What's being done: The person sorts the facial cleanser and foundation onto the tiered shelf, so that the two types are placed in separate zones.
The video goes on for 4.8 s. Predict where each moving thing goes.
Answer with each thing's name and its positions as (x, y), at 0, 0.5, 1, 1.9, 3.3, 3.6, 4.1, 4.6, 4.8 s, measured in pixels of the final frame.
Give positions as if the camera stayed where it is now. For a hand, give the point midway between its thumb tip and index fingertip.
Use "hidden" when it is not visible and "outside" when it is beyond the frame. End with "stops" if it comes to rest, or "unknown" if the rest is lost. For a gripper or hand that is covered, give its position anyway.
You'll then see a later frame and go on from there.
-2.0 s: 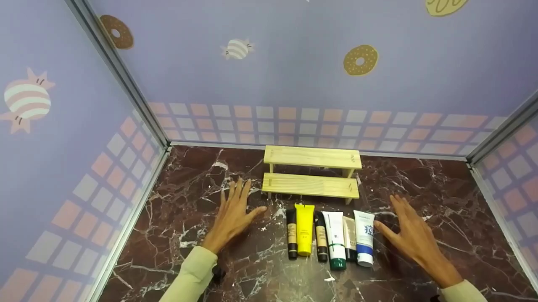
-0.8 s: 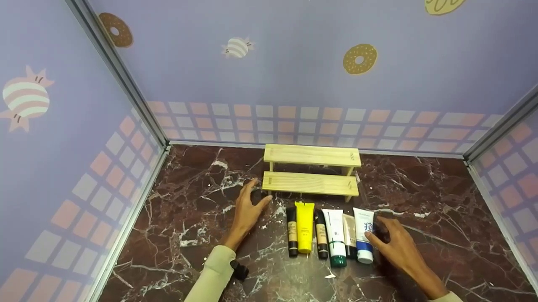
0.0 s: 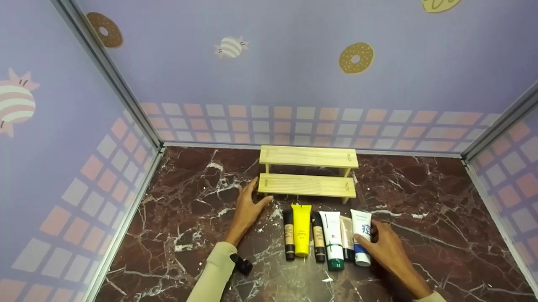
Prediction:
white and blue cleanser tube: (362, 237) (362, 237) (364, 237) (370, 222) (362, 177) (356, 170) (348, 161) (339, 153) (334, 148)
right hand: (359, 225) (359, 225) (361, 226) (367, 217) (359, 174) (353, 168) (345, 159) (336, 150) (330, 145)

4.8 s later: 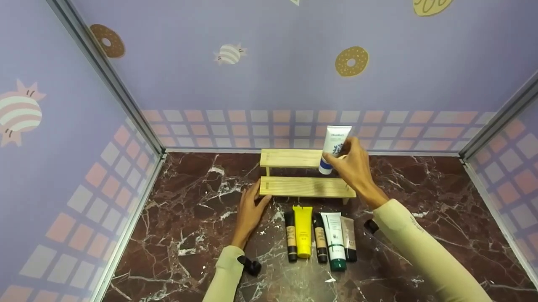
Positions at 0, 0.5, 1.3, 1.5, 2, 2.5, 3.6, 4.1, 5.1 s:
white and blue cleanser tube: (333, 149) (315, 141) (298, 140) (294, 139) (288, 139) (281, 140) stops
right hand: (329, 146) (312, 139) (293, 136) (289, 136) (283, 135) (277, 136) (294, 144) (318, 159) (337, 185)

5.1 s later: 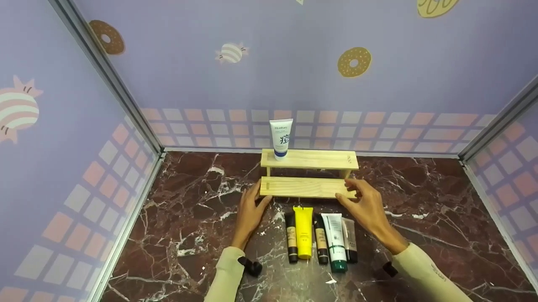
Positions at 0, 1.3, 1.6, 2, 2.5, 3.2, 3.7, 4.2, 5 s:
white tube with green cap: (335, 242) (335, 242) (335, 242) (334, 242) (333, 241) (335, 236) (337, 233) (338, 232) (339, 223)
right hand: (338, 185) (333, 214) (332, 215) (329, 215) (329, 217) (331, 213) (335, 210) (335, 209) (339, 201)

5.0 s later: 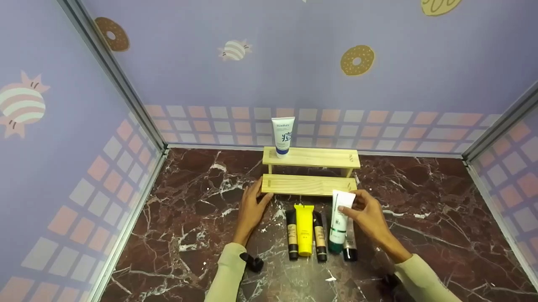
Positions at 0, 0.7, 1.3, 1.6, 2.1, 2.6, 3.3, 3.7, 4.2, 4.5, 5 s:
white tube with green cap: (340, 221) (344, 202) (351, 186) (353, 175) (351, 162) (346, 154) (337, 146) (329, 142) (321, 139) (317, 138) (315, 138)
right hand: (340, 199) (346, 183) (354, 166) (356, 157) (353, 146) (349, 139) (339, 132) (331, 128) (321, 125) (317, 124) (316, 124)

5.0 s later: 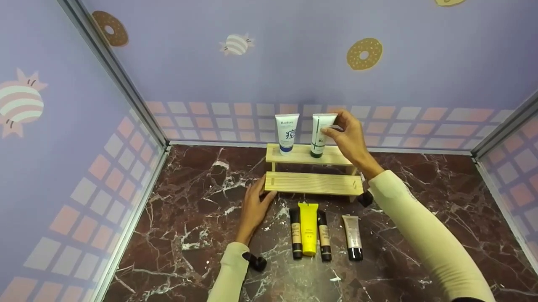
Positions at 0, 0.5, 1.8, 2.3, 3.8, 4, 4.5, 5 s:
right hand: (321, 121) (325, 122) (341, 158) (338, 172) (318, 207) (316, 209) (311, 211) (308, 211)

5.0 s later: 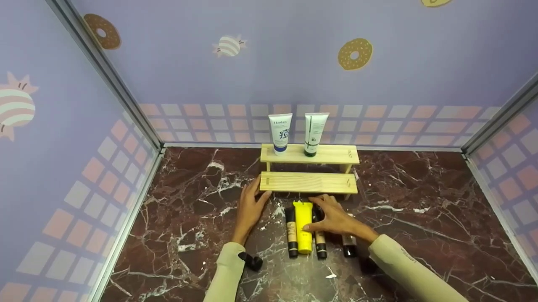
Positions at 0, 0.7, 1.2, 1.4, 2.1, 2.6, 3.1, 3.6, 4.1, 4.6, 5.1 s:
yellow cleanser tube: (303, 227) (304, 227) (306, 227) (306, 227) (307, 226) (308, 227) (310, 227) (309, 231) (313, 227) (325, 211) (337, 193)
right hand: (303, 209) (302, 212) (303, 212) (303, 212) (305, 211) (307, 208) (309, 210) (308, 214) (311, 212) (325, 197) (337, 180)

